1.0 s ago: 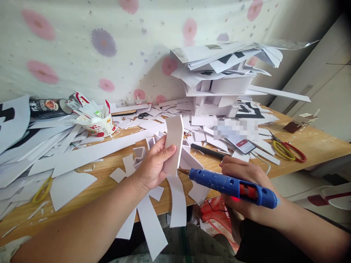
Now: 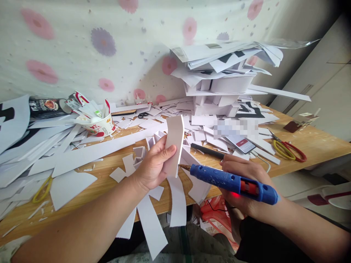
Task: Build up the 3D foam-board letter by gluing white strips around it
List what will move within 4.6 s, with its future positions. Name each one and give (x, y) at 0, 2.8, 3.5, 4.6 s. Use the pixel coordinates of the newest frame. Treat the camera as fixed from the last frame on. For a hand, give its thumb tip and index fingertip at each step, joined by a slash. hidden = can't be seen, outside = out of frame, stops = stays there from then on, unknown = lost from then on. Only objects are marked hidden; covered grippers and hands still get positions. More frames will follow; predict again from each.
blue hot glue gun: (233, 183) (301, 142) stops
short bent white foam strip: (174, 145) (194, 157) (191, 166) (188, 167)
left hand: (177, 146)/(181, 136) (184, 159)/(190, 152) (180, 154)/(189, 150) (176, 153)/(183, 156)

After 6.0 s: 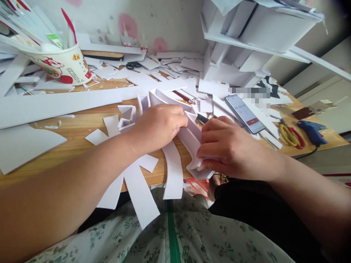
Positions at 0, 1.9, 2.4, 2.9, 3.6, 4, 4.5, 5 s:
right hand: (199, 158)/(206, 161) (197, 158)/(207, 162) (198, 157)/(204, 165) (202, 158)/(203, 165) (202, 159)/(200, 167) (198, 159)/(201, 166) (197, 161)/(206, 164) (199, 161)/(206, 164)

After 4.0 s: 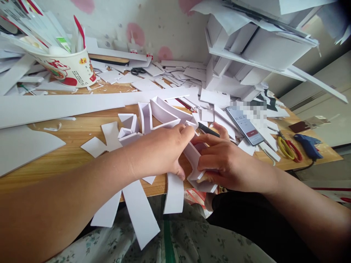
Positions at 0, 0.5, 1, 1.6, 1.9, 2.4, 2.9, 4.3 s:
left hand: (183, 177)/(187, 144) (204, 183)/(187, 144) (201, 177)/(187, 145) (197, 174)/(185, 145) (199, 175)/(187, 142) (200, 179)/(187, 143) (201, 179)/(188, 146) (174, 136)/(189, 139)
right hand: (200, 171)/(203, 178) (199, 173)/(207, 176) (200, 173)/(207, 177) (205, 169)/(206, 176) (218, 154)/(213, 157) (206, 176)/(204, 178) (196, 174)/(204, 173) (203, 169)/(211, 178)

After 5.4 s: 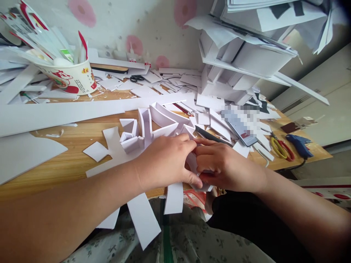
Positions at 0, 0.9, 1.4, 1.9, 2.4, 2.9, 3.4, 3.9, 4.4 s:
blue hot glue gun: (299, 145) (299, 145) (300, 141) (301, 138) (346, 136) (284, 247) (202, 219) (203, 209) (206, 212)
left hand: (202, 188)/(190, 156) (200, 186)/(189, 158) (196, 179)/(190, 155) (184, 173)/(185, 151) (195, 177)/(191, 156) (200, 182)/(192, 158) (200, 183)/(191, 159) (199, 180)/(190, 160) (198, 178)/(191, 157)
right hand: (193, 177)/(205, 180) (191, 175)/(203, 168) (298, 122)/(294, 118) (298, 138)/(302, 138) (330, 145)/(349, 131) outside/(274, 233) (213, 255)/(209, 212) (206, 237)/(208, 205) (205, 237)/(208, 205)

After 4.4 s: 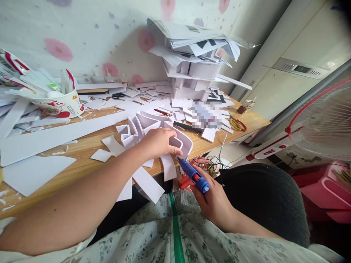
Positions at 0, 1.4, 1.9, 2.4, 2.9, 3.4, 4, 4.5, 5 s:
blue hot glue gun: (194, 175) (193, 175) (186, 174) (187, 182) (190, 177) (190, 179) (193, 181) (196, 179) (199, 177)
right hand: (193, 185)/(192, 166) (194, 185)/(191, 168) (193, 185)/(188, 165) (193, 192)/(187, 171) (195, 189)/(190, 168) (197, 190)/(191, 169) (200, 191)/(192, 170) (202, 190)/(194, 170) (202, 188)/(194, 168)

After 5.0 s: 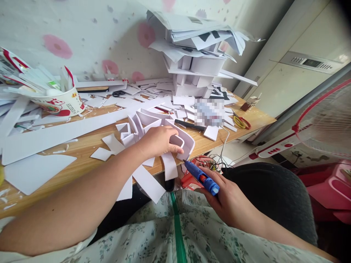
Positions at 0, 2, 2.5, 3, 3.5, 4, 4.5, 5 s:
blue hot glue gun: (201, 178) (268, 123) (252, 114) (245, 112) (231, 108) stops
left hand: (183, 150)/(177, 137) (176, 152)/(173, 136) (174, 155)/(170, 138) (183, 154)/(177, 138) (183, 155)/(177, 138) (182, 156)/(172, 134) (182, 157)/(172, 138) (181, 159)/(171, 139)
right hand: (204, 188)/(196, 168) (265, 125)/(272, 118) (254, 111)/(258, 109) (231, 117)/(225, 108) (186, 137)/(183, 137) (182, 138)/(183, 141) (182, 141)/(183, 142) (178, 138)/(186, 144)

